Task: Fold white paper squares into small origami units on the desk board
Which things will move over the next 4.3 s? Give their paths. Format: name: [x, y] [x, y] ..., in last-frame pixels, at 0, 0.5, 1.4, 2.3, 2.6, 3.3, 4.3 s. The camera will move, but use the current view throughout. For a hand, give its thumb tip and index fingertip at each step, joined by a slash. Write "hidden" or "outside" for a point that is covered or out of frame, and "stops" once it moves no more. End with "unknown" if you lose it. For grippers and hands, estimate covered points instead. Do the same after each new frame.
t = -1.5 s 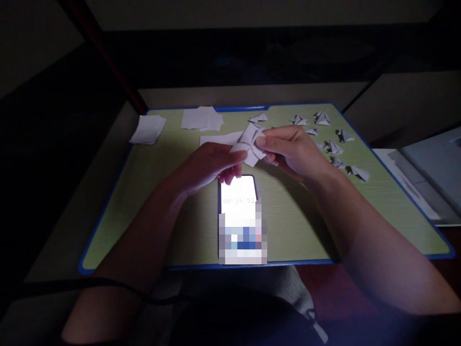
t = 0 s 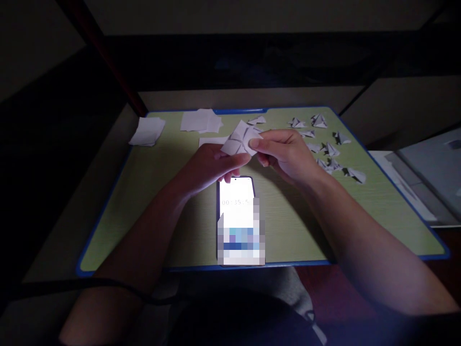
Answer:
partly folded white origami paper: [242, 140] [241, 138] [240, 136] [243, 139] [247, 143] [254, 145] [246, 154]
left hand: [249, 159]/[237, 173] [248, 156]/[240, 172] [251, 156]/[237, 173] [249, 159]/[237, 177] [249, 165]/[241, 179] [256, 172]/[251, 182] [257, 175]/[251, 180]
right hand: [247, 143]/[257, 156] [247, 142]/[251, 153] [243, 143]/[253, 155] [245, 153]/[251, 159] [251, 154]/[254, 161] [253, 155]/[257, 163] [255, 161]/[262, 176]

